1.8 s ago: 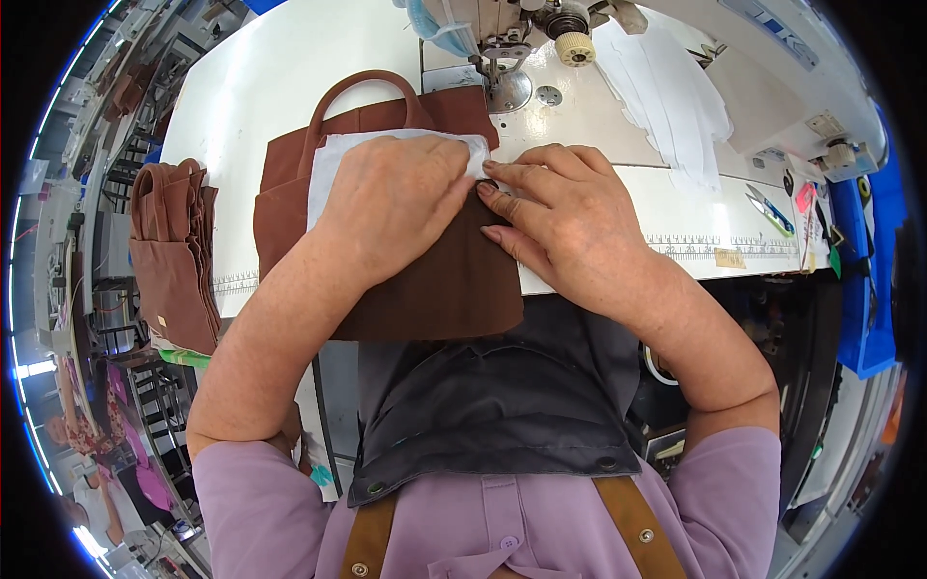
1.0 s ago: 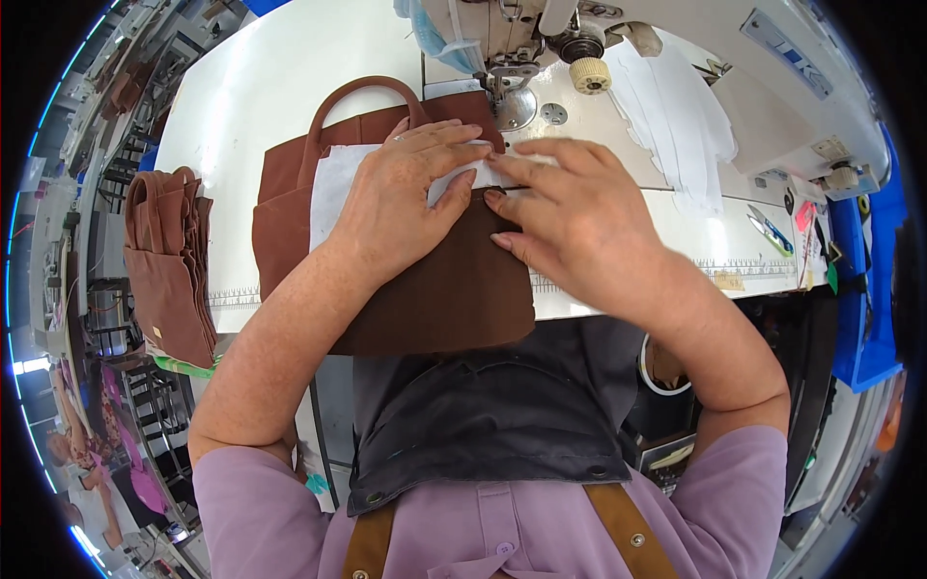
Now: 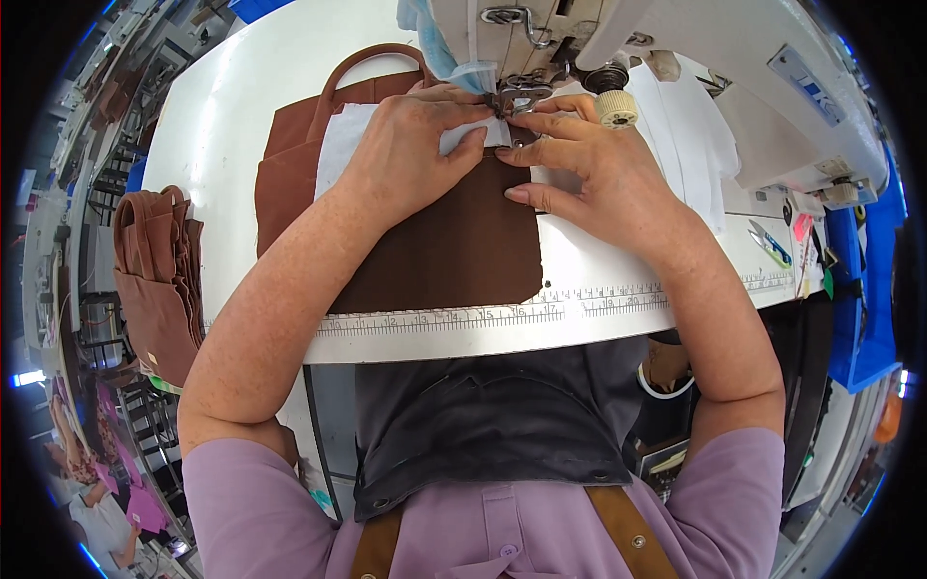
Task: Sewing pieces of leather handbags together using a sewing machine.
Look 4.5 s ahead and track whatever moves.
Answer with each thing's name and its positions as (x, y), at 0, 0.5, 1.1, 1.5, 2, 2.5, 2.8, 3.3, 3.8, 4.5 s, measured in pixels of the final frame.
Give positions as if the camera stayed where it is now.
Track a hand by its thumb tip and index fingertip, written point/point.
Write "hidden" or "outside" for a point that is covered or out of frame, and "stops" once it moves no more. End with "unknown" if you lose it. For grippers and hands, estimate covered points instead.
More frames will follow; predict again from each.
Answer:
brown handbag panel with handle and white lining: (400, 191) (400, 189) (396, 181) (397, 178) (399, 163) (394, 119) (404, 95) (413, 78) (414, 64) (306, 168)
left hand: (476, 131)/(487, 107) (477, 129)/(485, 109) (477, 126)/(484, 105) (474, 127)/(478, 101) (484, 185)/(487, 143) (458, 146)/(483, 112) (450, 119)/(469, 93) (474, 144)/(487, 126) (458, 103)/(456, 78) (372, 165)/(350, 182)
right hand: (518, 192)/(512, 154) (517, 193)/(514, 153) (517, 187)/(510, 152) (518, 184)/(513, 152) (515, 180)/(515, 142) (518, 168)/(523, 129) (521, 166)/(522, 136) (522, 170)/(523, 138) (525, 164)/(528, 127) (534, 149)/(531, 118)

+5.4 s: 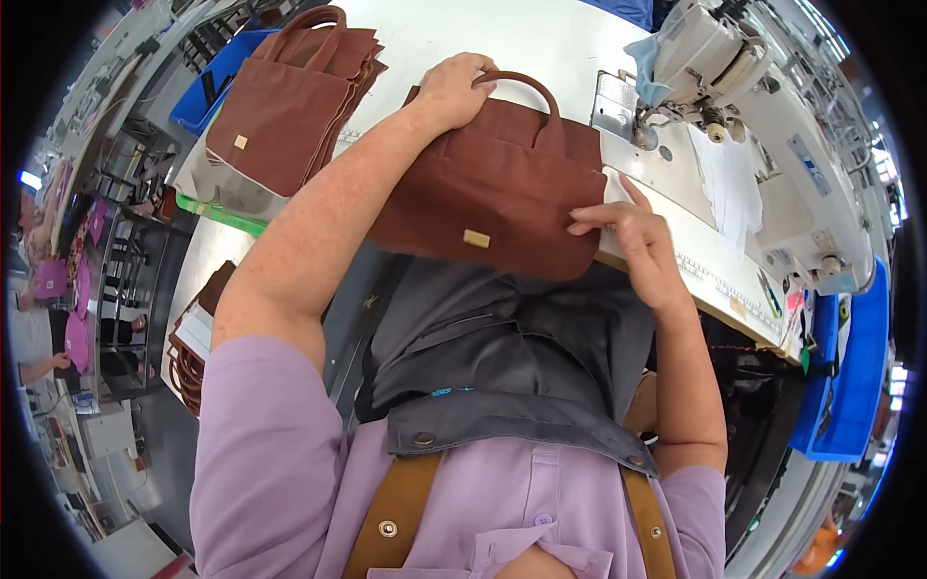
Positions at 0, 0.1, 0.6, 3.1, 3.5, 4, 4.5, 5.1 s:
brown handbag panel with handle and white lining: (490, 185) (489, 177) (414, 291) (213, 322) stops
brown handbag panel with handle and white lining: (272, 113) (272, 113) (272, 113) (191, 118) (266, 165) (428, 187) (510, 226) (561, 234)
left hand: (497, 85)/(489, 69) (482, 73)/(477, 63) (413, 273)/(417, 232) (107, 122)/(141, 137) (112, 84)/(139, 94) (288, 1)/(324, 37) (613, 314)/(590, 296) (621, 180)/(621, 133)
right hand: (605, 222)/(582, 202) (611, 193)/(605, 161) (544, 219)/(546, 208) (322, 92)/(319, 73) (321, 147)/(307, 113) (525, 224)/(503, 112) (701, 164)/(665, 162) (605, 173)/(622, 145)

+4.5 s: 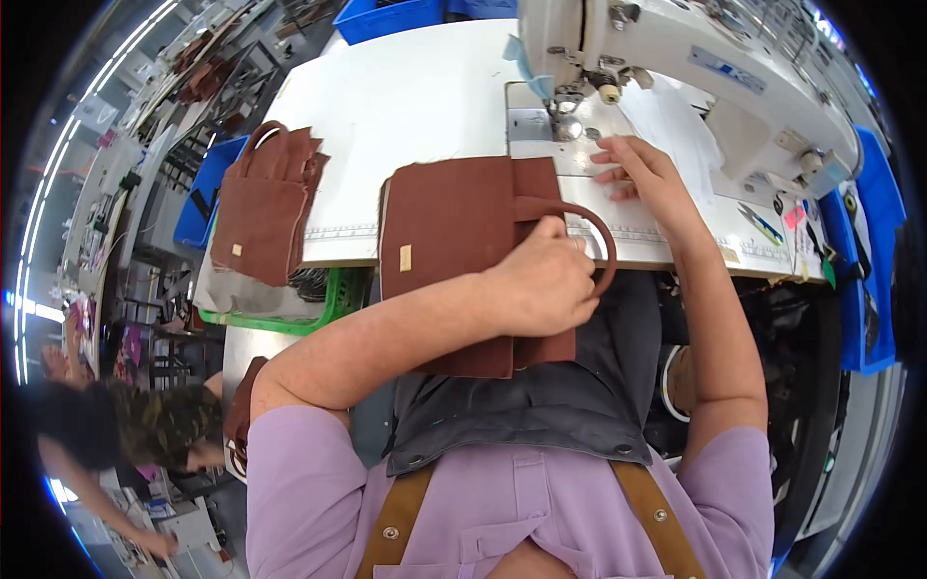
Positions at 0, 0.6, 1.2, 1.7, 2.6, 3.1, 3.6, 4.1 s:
brown handbag panel with handle and white lining: (471, 261) (521, 238) (517, 242) (514, 236) (514, 275) (515, 255) (525, 255) (517, 249)
left hand: (588, 309)/(563, 299) (550, 181)/(533, 137) (519, 219)/(504, 211) (493, 199)/(477, 165) (502, 258)/(494, 248) (496, 332)/(503, 294) (478, 290)/(467, 275) (486, 213)/(472, 194)
right hand: (624, 128)/(596, 142) (535, 181)/(547, 145) (550, 205)/(552, 176) (557, 223)/(570, 189) (565, 235)/(591, 206) (565, 212)/(583, 192) (593, 195)/(600, 184) (552, 210)/(573, 188)

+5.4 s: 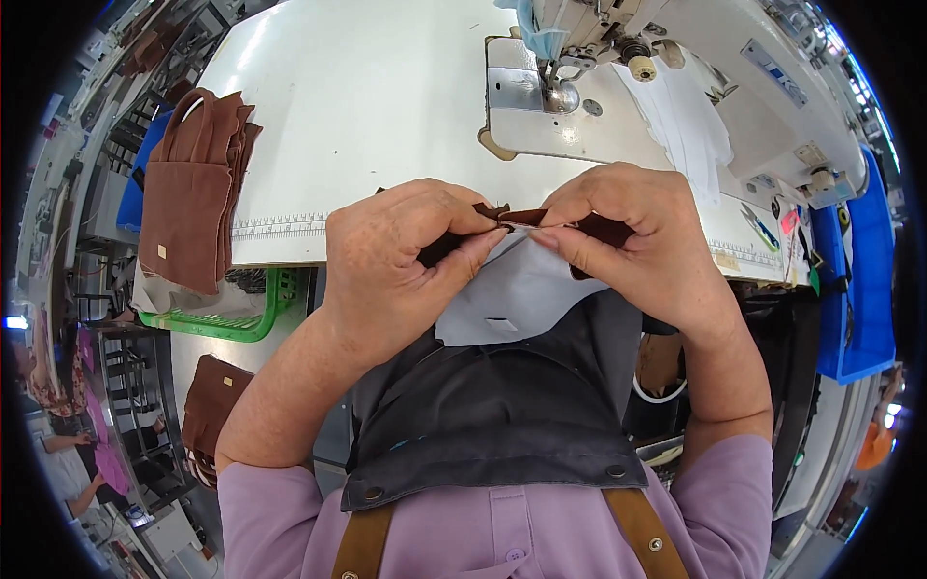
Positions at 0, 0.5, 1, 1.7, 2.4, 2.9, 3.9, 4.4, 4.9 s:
brown handbag panel with handle and white lining: (510, 268) (505, 273) (517, 241) (541, 215) (536, 213) (532, 213) (528, 201) (448, 101) (452, 120)
left hand: (489, 237)/(476, 227) (475, 246)/(465, 243) (505, 146)/(514, 110) (531, 111)/(527, 100) (523, 92)/(519, 88) (523, 93)/(519, 91) (517, 65)/(511, 57) (520, 143)/(531, 82) (506, 141)/(522, 84)
right hand: (545, 235)/(556, 232) (542, 253)/(575, 241) (555, 168)/(587, 153) (585, 136)/(563, 123) (580, 121)/(563, 107) (580, 117)/(556, 102) (575, 104)/(556, 96) (560, 148)/(554, 122) (557, 148)/(551, 120)

